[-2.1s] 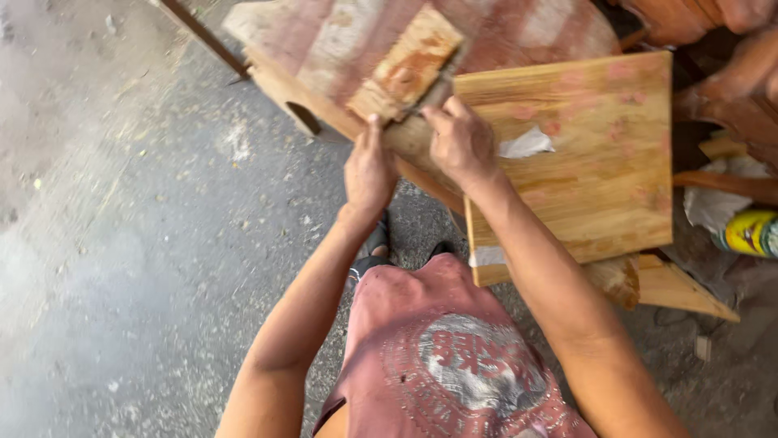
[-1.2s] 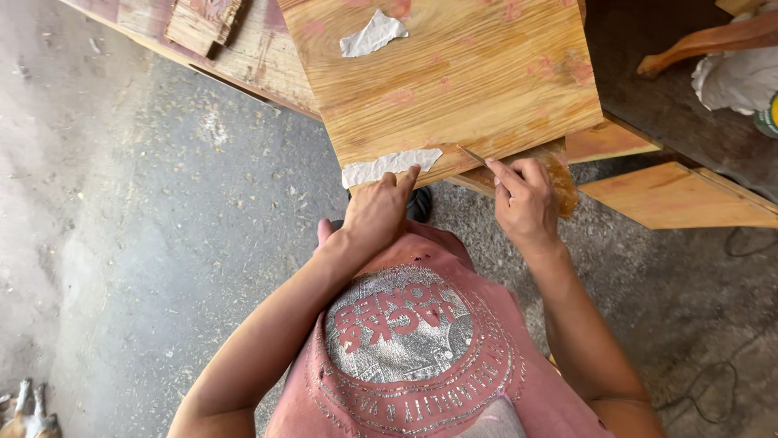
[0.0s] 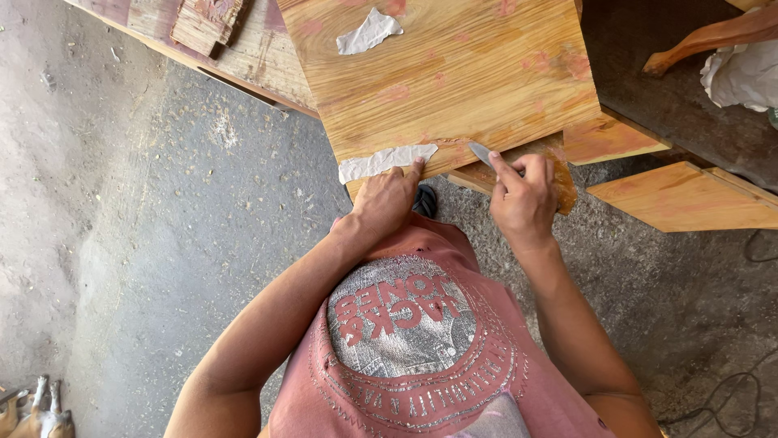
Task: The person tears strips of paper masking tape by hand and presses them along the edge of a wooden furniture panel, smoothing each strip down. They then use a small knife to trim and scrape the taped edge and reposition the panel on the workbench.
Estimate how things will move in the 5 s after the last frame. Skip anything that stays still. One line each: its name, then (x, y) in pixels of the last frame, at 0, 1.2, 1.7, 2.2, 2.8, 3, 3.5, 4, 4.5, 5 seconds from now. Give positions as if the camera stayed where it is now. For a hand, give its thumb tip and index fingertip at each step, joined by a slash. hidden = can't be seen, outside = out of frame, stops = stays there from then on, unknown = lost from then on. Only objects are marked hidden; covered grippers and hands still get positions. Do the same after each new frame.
small steel knife: (485, 156) (477, 152) (466, 156) (507, 147) (531, 121) (448, 73) (419, 51) stops
masking tape strip: hidden hidden hidden hidden (401, 198) (365, 193) (378, 178) (441, 181) (460, 178) (459, 160)
left hand: (405, 190)/(416, 155) (408, 182)/(416, 152) (409, 183)/(415, 152) (406, 189)/(416, 150) (397, 184)/(402, 156) (355, 181)/(351, 161) (367, 163)/(367, 153) (425, 175)/(425, 180) (439, 179)/(436, 181) (438, 158)/(430, 163)
right hand: (501, 175)/(493, 153) (486, 183)/(484, 161) (481, 180)/(479, 158) (509, 180)/(509, 158) (541, 146)/(537, 126) (472, 96)/(460, 77) (404, 180)/(388, 144) (452, 184)/(457, 181) (469, 182)/(468, 175) (480, 157)/(483, 154)

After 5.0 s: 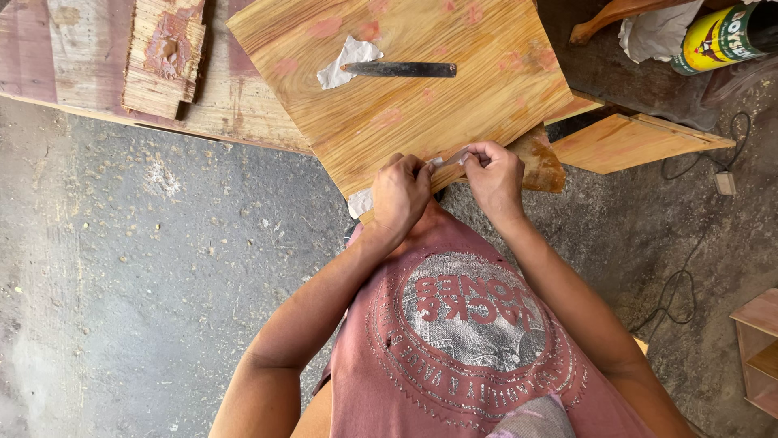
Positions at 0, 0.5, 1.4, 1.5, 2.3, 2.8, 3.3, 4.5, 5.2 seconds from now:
small steel knife: (400, 69) (400, 69) (400, 69) (400, 69) (400, 69) (400, 69) (400, 69) (456, 59) (443, 57)
left hand: (431, 166)/(423, 172) (429, 164)/(419, 170) (424, 162)/(415, 167) (414, 169)/(408, 168) (437, 203)/(437, 162) (435, 203)/(437, 159) (442, 202)/(443, 155) (386, 107)/(370, 53) (424, 140)/(404, 91)
right hand: (466, 155)/(467, 151) (464, 156)/(472, 155) (444, 194)/(442, 154) (443, 194)/(442, 154) (457, 185)/(460, 152) (446, 189)/(440, 153) (448, 162)/(450, 142) (468, 77)/(477, 73) (442, 79)/(448, 64)

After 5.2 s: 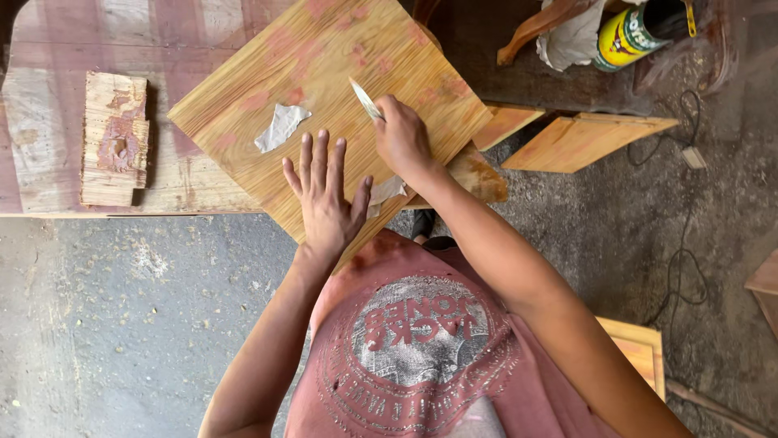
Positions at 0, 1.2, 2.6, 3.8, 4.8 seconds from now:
crumpled bunch of masking tape: hidden outside (579, 91) (560, 105) (514, 140)
left hand: (367, 177)/(337, 139) (571, 129)/(560, 102) (574, 63)/(567, 78) (553, 75)/(553, 92) (589, 114)/(579, 115)
right hand: (376, 121)/(378, 108) outside (609, 70)/(616, 61) (580, 85)/(596, 78) (601, 106)/(599, 94)

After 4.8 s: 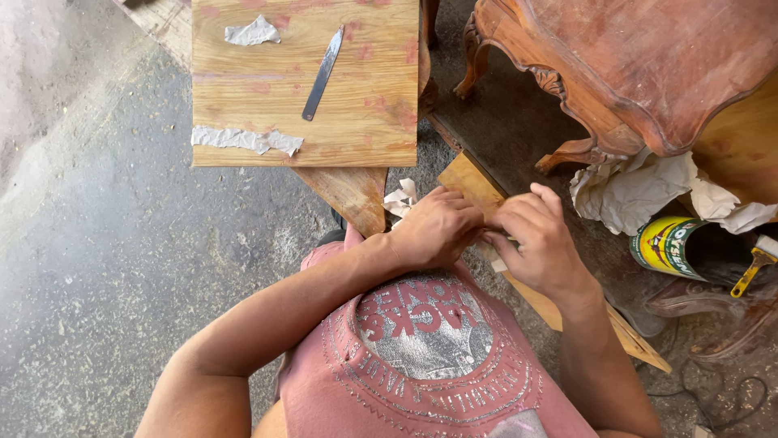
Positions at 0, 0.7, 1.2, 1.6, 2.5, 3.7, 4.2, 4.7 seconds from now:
crumpled bunch of masking tape: (404, 201) (503, 210) (574, 119) (653, 17) stops
short masking tape piece: (496, 258) (684, 233) (662, 229) (565, 173) (532, 200) (406, 149) stops
left hand: (481, 237)/(471, 230) (519, 169)/(512, 171) unknown
right hand: (491, 238)/(492, 224) (687, 236)/(686, 243) (662, 231)/(667, 236) (575, 194)/(595, 191) (626, 207)/(648, 202) (419, 145)/(429, 150) (418, 150)/(435, 133) (409, 181)/(409, 151)

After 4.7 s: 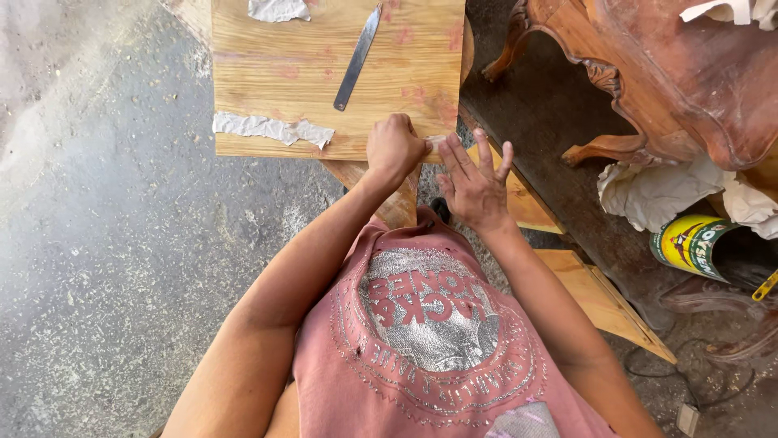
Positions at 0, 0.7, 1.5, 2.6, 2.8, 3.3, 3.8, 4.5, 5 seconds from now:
small steel knife: (359, 57) (359, 57) (359, 57) (359, 57) (367, 44) (398, 78) (378, 95) (396, 91) (352, 101)
left hand: (429, 142)/(411, 139) (424, 174)/(434, 137) (415, 172)/(427, 143) (379, 162)/(376, 131) (336, 157)/(335, 132) (269, 130)/(270, 102) (268, 123)/(272, 97) (247, 96)/(245, 70) (234, 74)/(233, 44)
right hand: (439, 174)/(442, 143) (445, 172)/(466, 141) (423, 176)/(440, 142) (374, 100)/(390, 94) (355, 82)/(378, 84) (417, 118)/(425, 112) (402, 134)/(415, 112) (410, 124)/(422, 105) (378, 141)/(391, 120)

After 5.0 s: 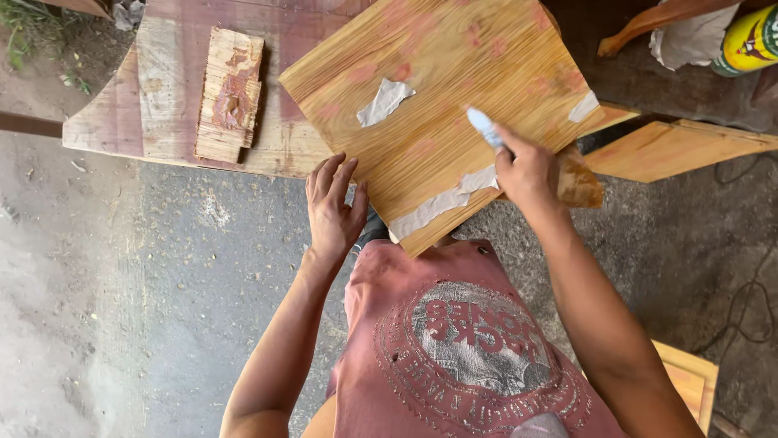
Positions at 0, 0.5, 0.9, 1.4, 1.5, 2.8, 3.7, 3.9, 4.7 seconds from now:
small steel knife: (486, 129) (456, 147) (451, 147) (423, 164) (444, 153) (407, 178) (382, 183) (418, 159) (417, 159)
left hand: (362, 184)/(352, 160) (381, 200)/(337, 145) (389, 201)/(338, 145) (390, 202)/(339, 145) (390, 201)/(339, 144) (390, 213)/(341, 146) stops
right hand: (504, 148)/(503, 124) (472, 171)/(470, 147) (478, 171)/(469, 148) (446, 190)/(441, 168) (464, 178)/(460, 156) (438, 197)/(425, 179) (416, 205)/(404, 187) (437, 187)/(428, 166) (434, 190)/(426, 171)

